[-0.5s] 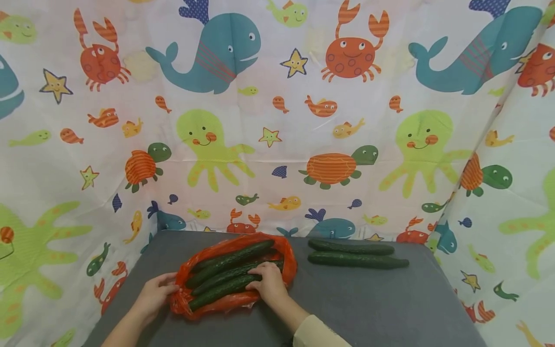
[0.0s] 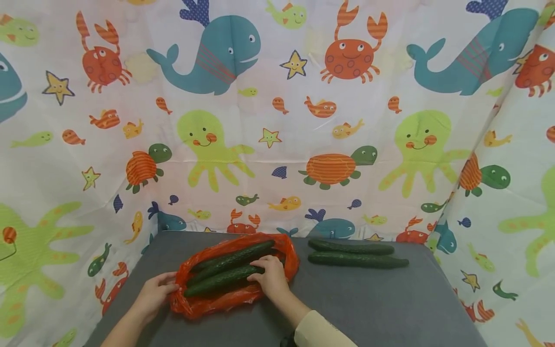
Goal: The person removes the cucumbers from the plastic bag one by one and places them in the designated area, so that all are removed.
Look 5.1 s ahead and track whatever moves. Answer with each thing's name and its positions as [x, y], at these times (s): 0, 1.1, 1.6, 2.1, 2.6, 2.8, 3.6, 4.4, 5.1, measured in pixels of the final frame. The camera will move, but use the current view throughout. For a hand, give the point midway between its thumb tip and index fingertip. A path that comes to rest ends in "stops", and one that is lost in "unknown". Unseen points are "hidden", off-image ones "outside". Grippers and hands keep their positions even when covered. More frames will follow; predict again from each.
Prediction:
long green cucumber: [231, 276] [221, 267] [222, 258] [236, 247] [261, 243] [269, 243] [296, 242] [319, 250] [337, 258]
right hand: [252, 269] [240, 259] [237, 250] [248, 241] [273, 239] [282, 240] [308, 240] [328, 249] [346, 257]

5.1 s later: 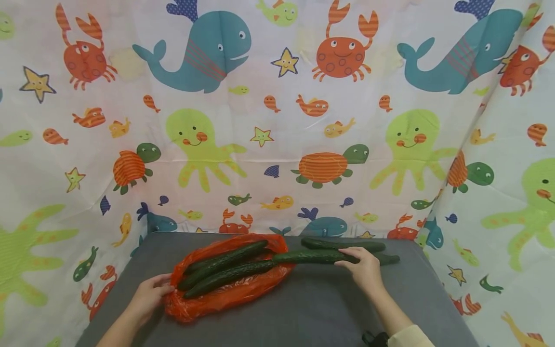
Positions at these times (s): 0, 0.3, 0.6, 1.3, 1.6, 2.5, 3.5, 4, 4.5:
long green cucumber: [330, 256] [336, 261] [345, 263] [352, 268] stops
right hand: [339, 254] [345, 259] [352, 261] [357, 266] [360, 266] [342, 256] [288, 239] [260, 240] [252, 256]

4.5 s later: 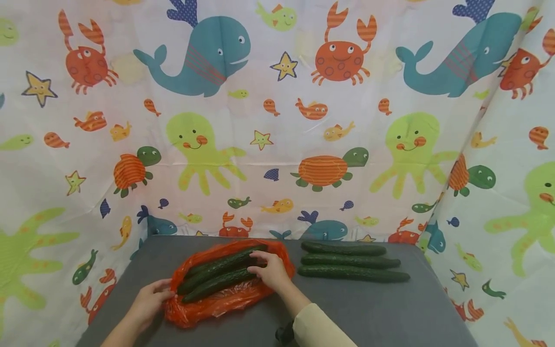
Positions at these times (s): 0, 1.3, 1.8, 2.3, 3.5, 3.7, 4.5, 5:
curved green cucumber: [227, 280] [227, 282] [229, 278] [223, 267] [284, 247] [307, 251] [353, 273] [354, 285]
right hand: [251, 259] [246, 275] [249, 270] [238, 261] [301, 245] [317, 249] [363, 272] [366, 284]

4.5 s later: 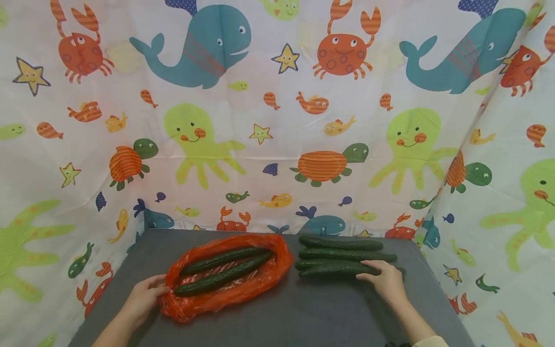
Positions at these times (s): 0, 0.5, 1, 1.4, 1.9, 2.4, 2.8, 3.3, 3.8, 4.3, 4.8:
curved green cucumber: [351, 268] [352, 280] stops
thick green cucumber: [225, 277] [225, 277] [225, 277] [225, 277] [222, 276] [223, 278] [223, 274] [224, 261] [234, 255] [298, 259] [348, 281]
right hand: [360, 267] [362, 278] [323, 256] [246, 253] [239, 265] [236, 271] [236, 266] [236, 256] [248, 249] [310, 255] [357, 279]

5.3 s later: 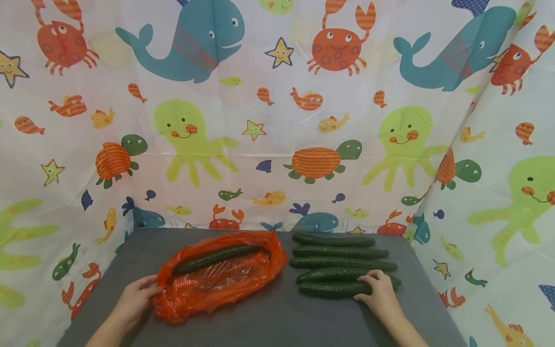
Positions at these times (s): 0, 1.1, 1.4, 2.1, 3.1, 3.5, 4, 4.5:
slender green cucumber: [218, 255] [218, 255] [216, 257] [219, 274] [219, 255] [220, 250] [229, 249] [249, 247]
right hand: [357, 287] [242, 253] [232, 257] [236, 266] [235, 247] [239, 242] [251, 242] [269, 240]

